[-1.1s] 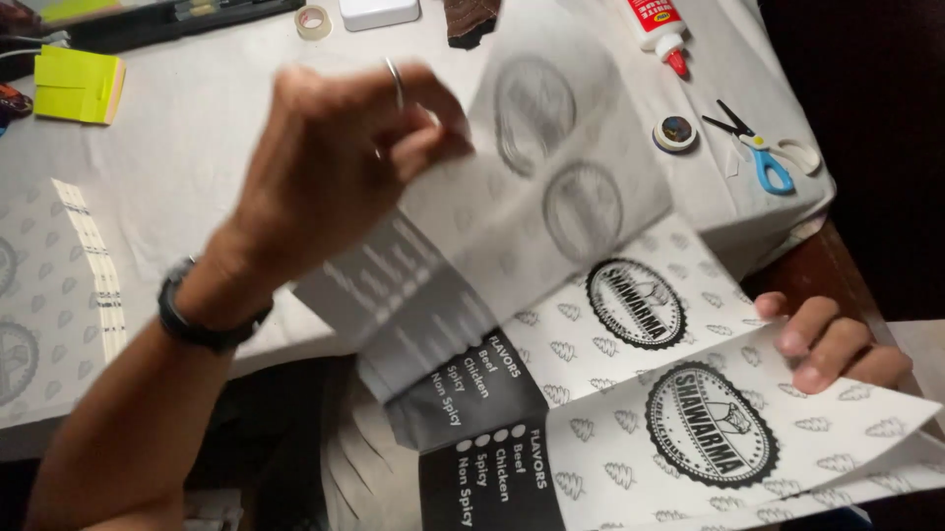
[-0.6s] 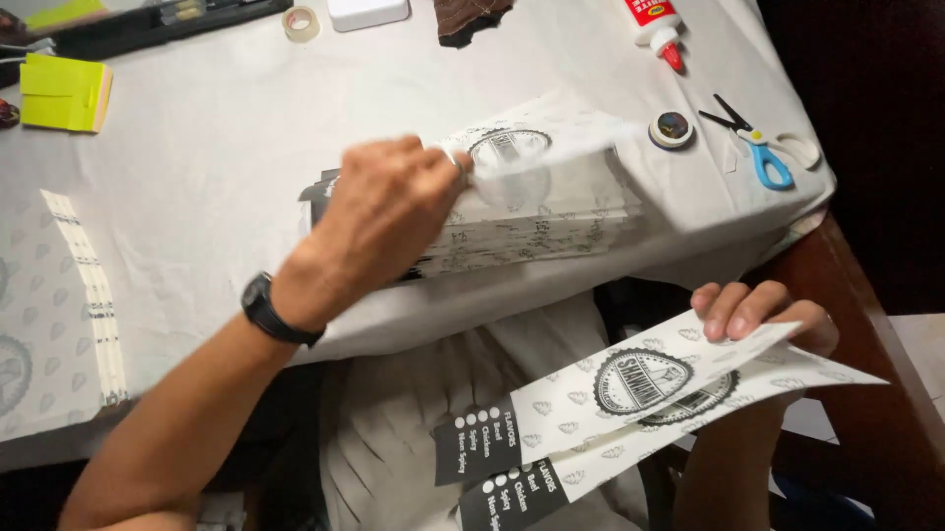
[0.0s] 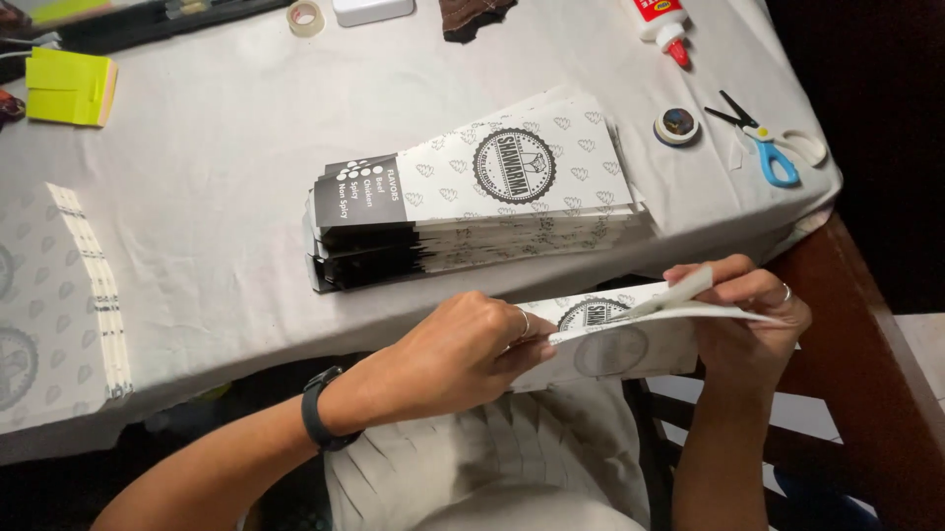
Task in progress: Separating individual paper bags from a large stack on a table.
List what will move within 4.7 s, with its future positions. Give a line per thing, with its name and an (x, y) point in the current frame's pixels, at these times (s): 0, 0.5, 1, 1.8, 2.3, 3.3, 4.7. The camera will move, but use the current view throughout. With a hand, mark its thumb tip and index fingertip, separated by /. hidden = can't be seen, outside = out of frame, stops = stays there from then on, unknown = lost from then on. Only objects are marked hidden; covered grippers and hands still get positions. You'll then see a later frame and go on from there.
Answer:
bunch of printed shawarma paper bags: (598, 336) (582, 362) (579, 332) (605, 319) (595, 337) (604, 364) (609, 322)
left hand: (557, 349)/(521, 364) (530, 357)/(531, 355) (529, 346)/(505, 343) (541, 349)/(488, 345) (540, 356)/(495, 345) (566, 368)/(543, 351) (545, 361)/(512, 359)
right hand: (696, 311)/(709, 297) (676, 308)/(700, 306) (681, 329)/(684, 314) (706, 323)/(724, 321) (718, 365)/(711, 348) (734, 377)/(733, 351) (690, 338)/(704, 324)

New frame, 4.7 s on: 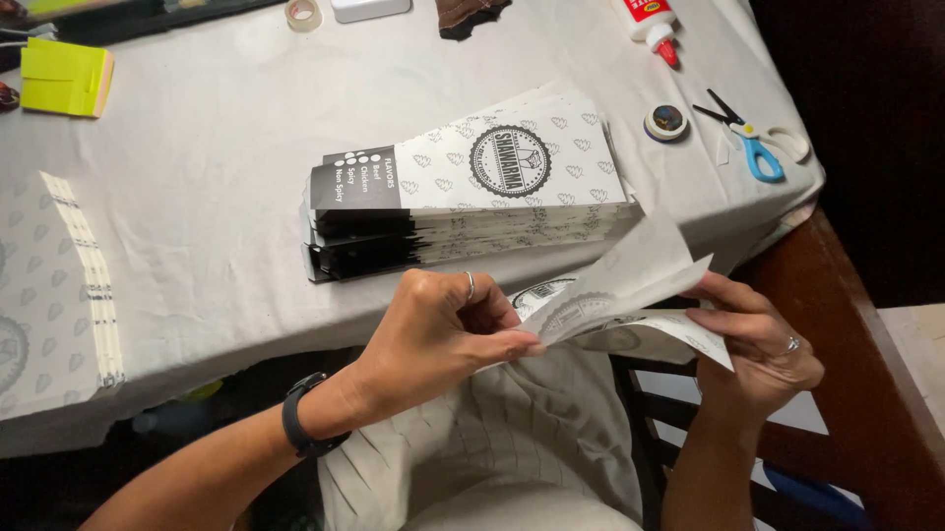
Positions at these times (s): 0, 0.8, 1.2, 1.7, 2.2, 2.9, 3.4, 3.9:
bunch of printed shawarma paper bags: (605, 313) (582, 445) (585, 428) (584, 405) (595, 359) (612, 342) (593, 338) (586, 311)
white and black shawarma paper bag: hidden (467, 217) (458, 163) (468, 162) (457, 161) hidden hidden hidden
white and black shawarma paper bag: hidden hidden hidden hidden hidden (466, 133) (454, 155) (454, 155)
left hand: (544, 349)/(511, 347) (461, 89)/(437, 66) (468, 104)/(450, 90) (505, 225)/(446, 209) (521, 367)/(505, 370) (414, 95)/(438, 110) (535, 336)/(524, 308) (530, 329)/(479, 320)
right hand: (683, 329)/(697, 316) (756, 407)/(767, 418) (748, 415)/(751, 400) (719, 398)/(715, 365) (705, 330)/(695, 331) (749, 359)/(739, 338) (676, 314)/(694, 310) (672, 309)/(719, 280)

